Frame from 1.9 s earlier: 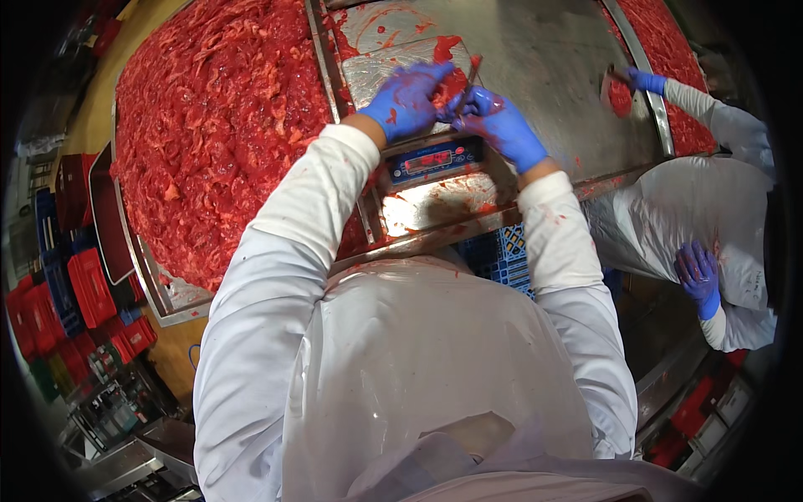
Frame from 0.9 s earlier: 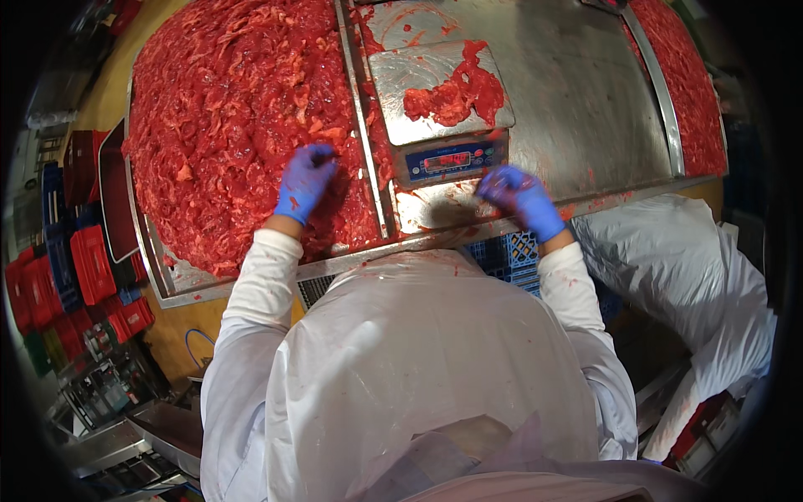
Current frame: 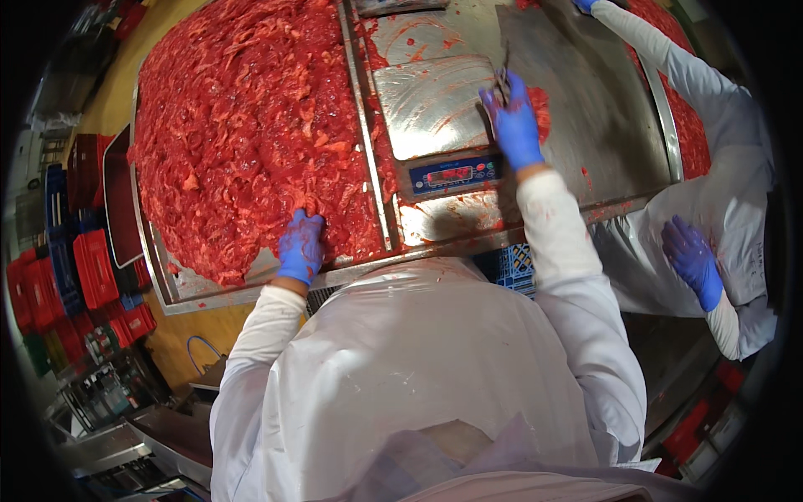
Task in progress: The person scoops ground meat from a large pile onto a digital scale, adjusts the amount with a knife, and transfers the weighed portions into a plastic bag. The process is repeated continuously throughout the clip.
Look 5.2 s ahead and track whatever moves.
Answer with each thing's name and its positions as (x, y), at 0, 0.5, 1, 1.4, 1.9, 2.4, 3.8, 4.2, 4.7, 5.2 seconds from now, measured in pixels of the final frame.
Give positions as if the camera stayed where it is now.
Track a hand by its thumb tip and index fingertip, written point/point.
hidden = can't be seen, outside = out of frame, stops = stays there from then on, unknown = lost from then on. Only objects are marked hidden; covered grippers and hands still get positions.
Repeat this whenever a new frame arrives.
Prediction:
metal scissors: (504, 73) (501, 191) (458, 148) (440, 151) (434, 126) (485, 185) (537, 190) (458, 149) (439, 164) (421, 182)
portion of raw red meat: hidden (440, 121) (457, 117) (450, 116) stops
left hand: (321, 235)/(319, 221) (422, 126)/(428, 107) (422, 129)/(416, 112) (410, 142)/(404, 126) (387, 172)/(387, 159) (360, 261)/(363, 256) (326, 125)/(323, 122) (418, 138)/(414, 132) (403, 141)/(399, 137) (344, 204)/(345, 202)
right hand: (483, 93)/(504, 74) (486, 211)/(507, 188) (462, 182)/(465, 171) (454, 158)/(443, 166) (445, 135)/(434, 141) (504, 218)/(483, 213) (526, 214)/(523, 201) (457, 183)/(455, 174) (449, 186)/(439, 184) (428, 204)/(419, 200)

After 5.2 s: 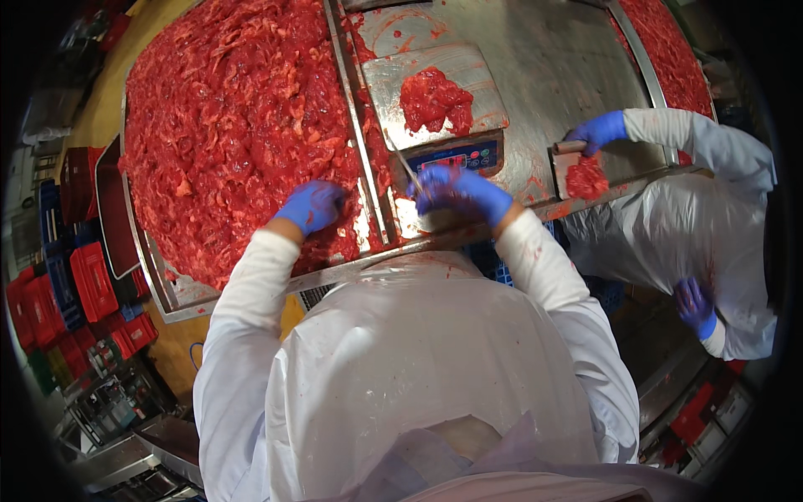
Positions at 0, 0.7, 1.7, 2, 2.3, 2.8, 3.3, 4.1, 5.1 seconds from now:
metal scissors: (412, 174) (457, 92) (421, 132) (405, 111) (369, 174) (512, 107) (468, 149) (410, 149) (481, 92)
portion of raw red meat: (435, 102) (436, 98) (438, 97) (436, 95) (436, 95) (528, 99) (535, 107) stops
portion of raw red meat: hidden hidden hidden hidden hidden hidden (416, 90) (411, 97) (449, 93)
left hand: (336, 203)/(337, 201) (402, 106)/(405, 84) (397, 144)/(397, 134) (385, 164)/(389, 150) (260, 213)/(236, 199) (333, 189)/(336, 172) (392, 85)/(384, 60) (383, 180)/(382, 166) (434, 104)/(442, 67)
right hand: (420, 196)/(411, 192) (446, 127)/(442, 116) (433, 143)/(425, 148) (413, 120)/(409, 128) (391, 204)/(386, 197) (497, 109)/(514, 94) (458, 165)/(458, 151) (417, 174)/(410, 177) (460, 120)/(460, 108)

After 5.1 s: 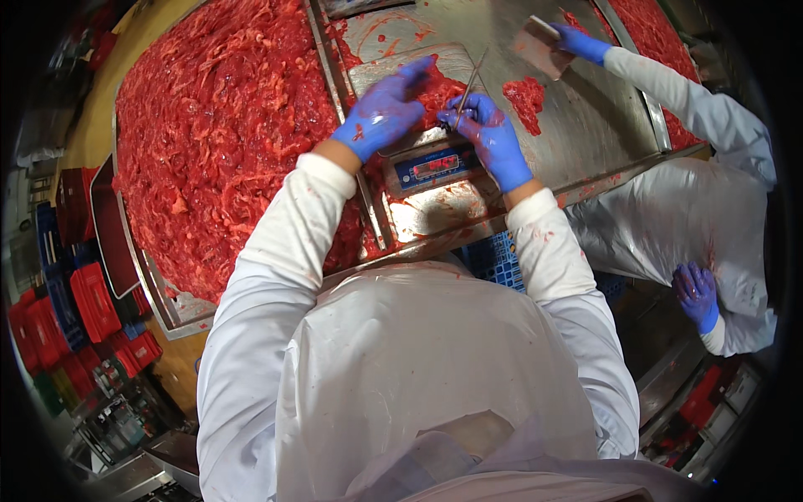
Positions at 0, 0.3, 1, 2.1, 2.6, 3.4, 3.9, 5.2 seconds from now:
metal scissors: (468, 90) (436, 144) (404, 118) (405, 140) (398, 139) (507, 79) (481, 186) (494, 157)
portion of raw red meat: hidden hidden hidden hidden hidden (381, 124) (413, 93) (413, 93)
left hand: (422, 106)/(428, 68) (393, 124)/(388, 120) (390, 166)/(383, 165) (381, 126)/(376, 120) (382, 155)/(372, 154) (391, 133)/(380, 125) (345, 154)/(341, 150) (359, 115)/(353, 109)
right hand: (449, 120)/(448, 109) (443, 175)/(433, 173) (409, 132)/(403, 136) (415, 162)/(409, 164) (410, 155)/(400, 159) (486, 91)/(500, 83) (470, 203)/(481, 178) (493, 166)/(495, 150)

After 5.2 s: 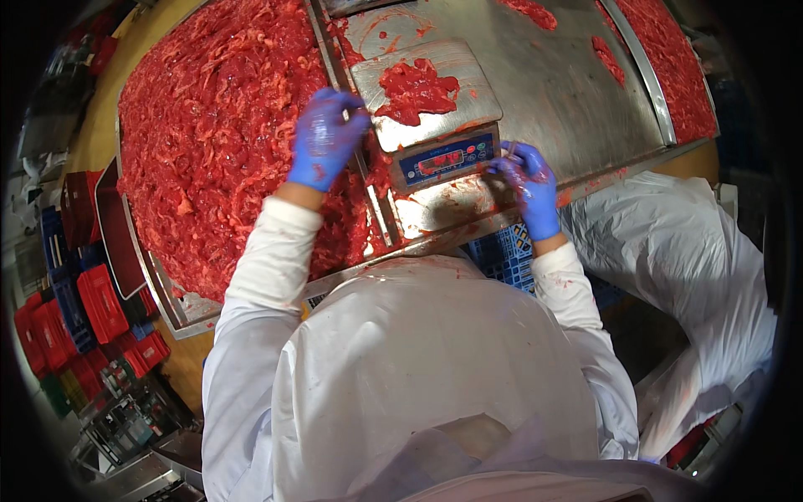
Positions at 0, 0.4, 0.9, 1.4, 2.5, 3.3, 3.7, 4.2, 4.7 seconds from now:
metal scissors: (501, 153) (473, 161) (460, 89) (480, 52) (513, 174) (423, 139) (392, 182) (485, 104) (401, 84)
portion of raw red meat: (418, 90) (418, 90) (430, 77) (513, 65) (537, 76) hidden hidden hidden hidden
portion of raw red meat: hidden hidden hidden hidden (424, 99) (429, 93) (429, 92) (429, 92) (452, 83)
left hand: (365, 112)/(358, 106) (303, 153)/(299, 149) (430, 121)/(439, 75) (265, 152)/(244, 133) (312, 103)/(305, 89) (397, 139)/(392, 135) (332, 174)/(328, 171) (409, 107)/(393, 62) (352, 169)/(344, 147)
right hand: (500, 162)/(502, 146) (482, 188)/(477, 182) (448, 117)/(448, 106) (463, 53)/(477, 42) (498, 197)/(503, 183) (430, 150)/(421, 154) (412, 204)/(405, 202) (474, 136)/(472, 126) (396, 112)/(394, 81)

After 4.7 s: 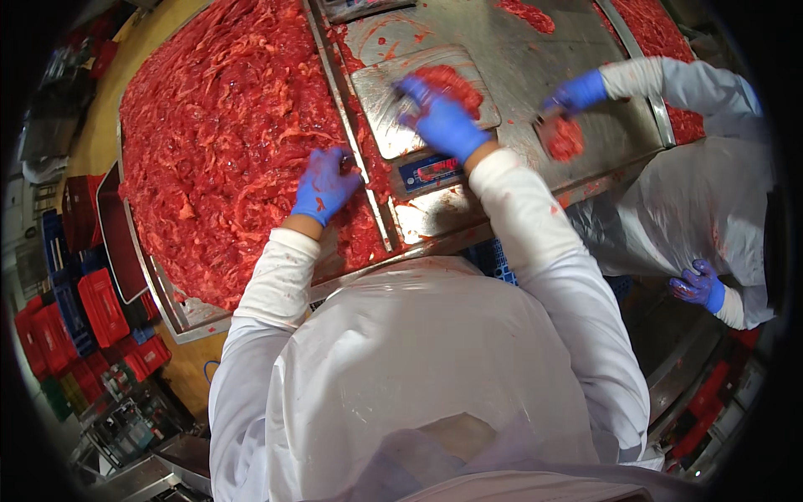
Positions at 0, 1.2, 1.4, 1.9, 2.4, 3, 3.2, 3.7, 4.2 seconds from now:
metal scissors: (400, 90) (484, 192) (481, 190) (478, 185) (476, 184) (502, 156) (469, 115) (502, 119) (528, 123)
portion of raw red meat: (450, 89) (510, 82) (510, 82) (510, 82) (510, 82) (510, 82) (510, 82) (510, 82) hidden
left hand: (352, 174)/(345, 153) (353, 195)/(351, 188) (385, 148)/(390, 125) (377, 92)/(370, 68) (376, 234)/(388, 224) (397, 181)/(393, 180) (418, 124)/(421, 107) (327, 159)/(325, 146) (262, 68)/(248, 59)
right hand: (396, 119)/(393, 87) (475, 215)/(484, 194) (471, 210)/(482, 190) (467, 206)/(474, 187) (466, 208)/(476, 188) (491, 171)/(498, 155) (458, 129)/(466, 112) (357, 153)/(362, 103) (502, 138)/(506, 127)

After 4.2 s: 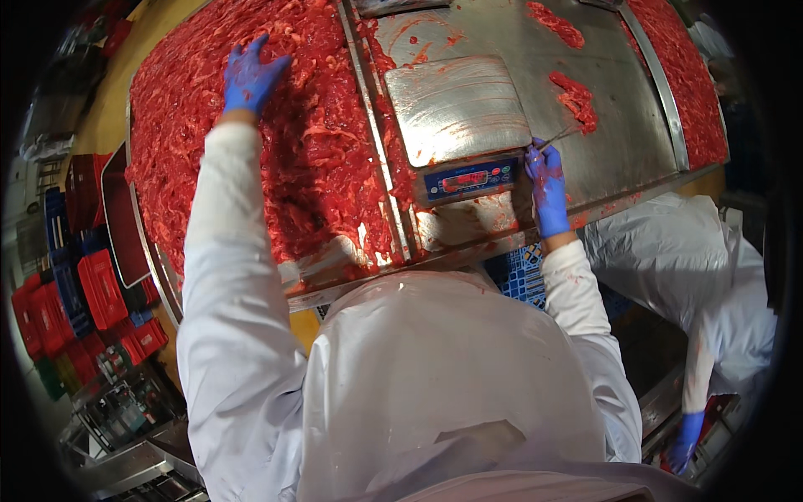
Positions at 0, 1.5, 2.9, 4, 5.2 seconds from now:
metal scissors: (552, 139) (488, 142) (459, 155) (440, 142) (493, 220)
left hand: (285, 59)/(270, 49) (408, 141)/(404, 128) (402, 129)/(398, 112) (412, 127)/(403, 118) (321, 186)/(310, 165)
right hand: (526, 152)/(530, 140) (490, 164)/(481, 170) (473, 180)/(460, 176) (450, 160)/(440, 165) (501, 222)/(490, 217)

